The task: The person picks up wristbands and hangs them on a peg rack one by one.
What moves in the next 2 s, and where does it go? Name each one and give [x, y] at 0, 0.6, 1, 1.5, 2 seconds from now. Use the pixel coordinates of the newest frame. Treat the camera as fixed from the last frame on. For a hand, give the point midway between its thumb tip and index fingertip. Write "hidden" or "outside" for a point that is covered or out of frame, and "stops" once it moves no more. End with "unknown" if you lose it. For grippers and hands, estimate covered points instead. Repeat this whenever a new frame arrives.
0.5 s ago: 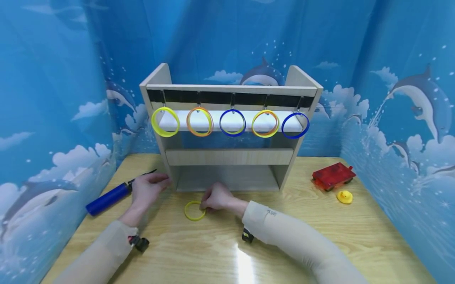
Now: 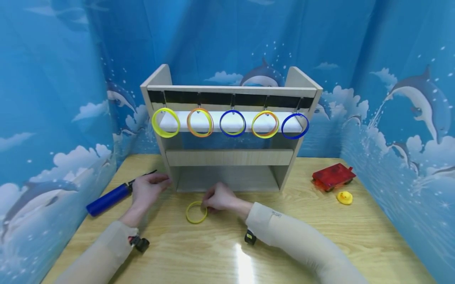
yellow wristband: [196, 212] [207, 210] [226, 196] [277, 155] [302, 123]
right hand: [203, 207] [213, 202] [234, 189] [288, 149] [315, 116]

